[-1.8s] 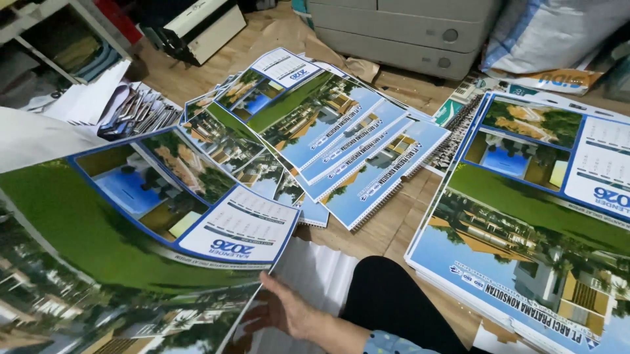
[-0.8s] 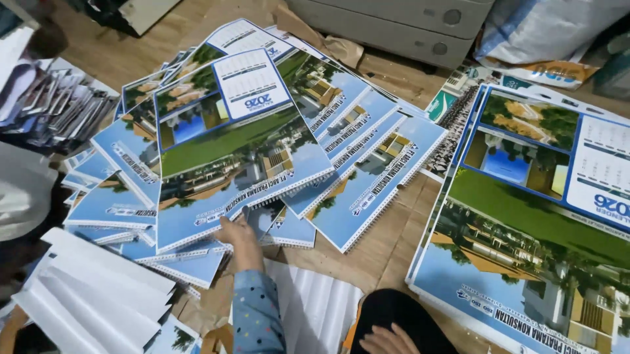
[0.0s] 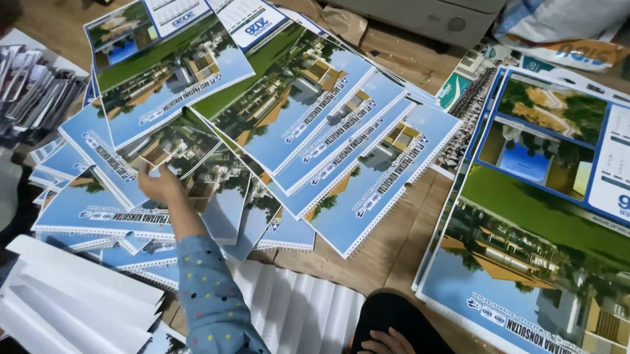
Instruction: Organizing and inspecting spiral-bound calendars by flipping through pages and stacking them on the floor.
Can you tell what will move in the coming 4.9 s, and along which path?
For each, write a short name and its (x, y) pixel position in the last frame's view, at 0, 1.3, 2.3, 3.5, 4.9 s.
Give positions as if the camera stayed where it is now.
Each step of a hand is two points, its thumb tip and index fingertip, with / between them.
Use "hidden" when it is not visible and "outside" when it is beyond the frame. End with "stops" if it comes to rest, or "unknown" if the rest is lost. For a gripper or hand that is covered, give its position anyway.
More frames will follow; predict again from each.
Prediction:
fanned bunch of spiral-bound calendars: (300, 103) (300, 103) (300, 103) (300, 103) (290, 112)
spiral-bound 2026 calendar: (182, 197) (185, 191) (205, 200) (246, 226) (269, 267)
left hand: (162, 168)/(146, 165) (162, 218)/(142, 243) (194, 232)/(188, 240) (232, 269)/(217, 263) (295, 175)/(278, 181)
right hand: (369, 352)/(364, 347) outside outside (404, 270)/(403, 268) (368, 212)/(368, 222)

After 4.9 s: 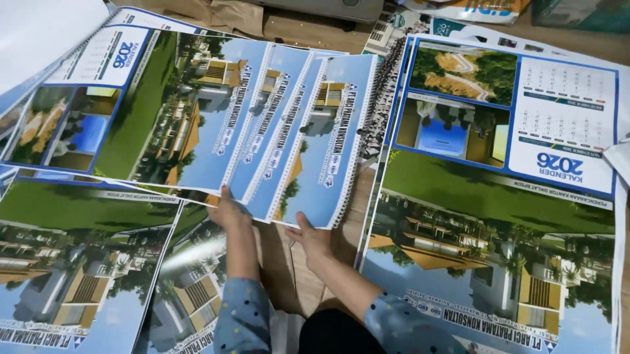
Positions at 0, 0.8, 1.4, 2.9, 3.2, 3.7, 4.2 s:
fanned bunch of spiral-bound calendars: (202, 118) (154, 143) outside stops
2026 calendar with punched edge: (497, 197) (497, 197) (497, 197) (497, 197) (518, 205) (514, 204) (505, 199)
left hand: (225, 184)/(209, 193) (217, 199)/(171, 198) (381, 289)/(363, 258) (424, 322)/(432, 291) outside/(548, 332) outside/(565, 345) (553, 342)/(532, 344)
right hand: (300, 210)/(307, 218) (301, 310)/(292, 297) outside outside outside outside outside

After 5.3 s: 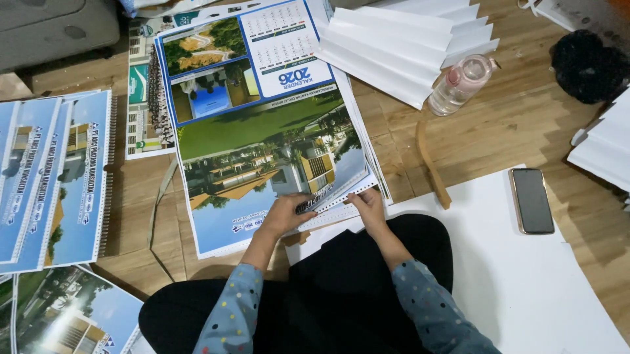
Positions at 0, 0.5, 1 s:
2026 calendar with punched edge: (264, 126) (244, 125) (264, 134)
left hand: (316, 213)/(315, 198) (266, 173)/(269, 168) (270, 225)/(251, 205)
right hand: (351, 194)/(349, 189) (379, 180)/(398, 171) (364, 185)/(364, 178)

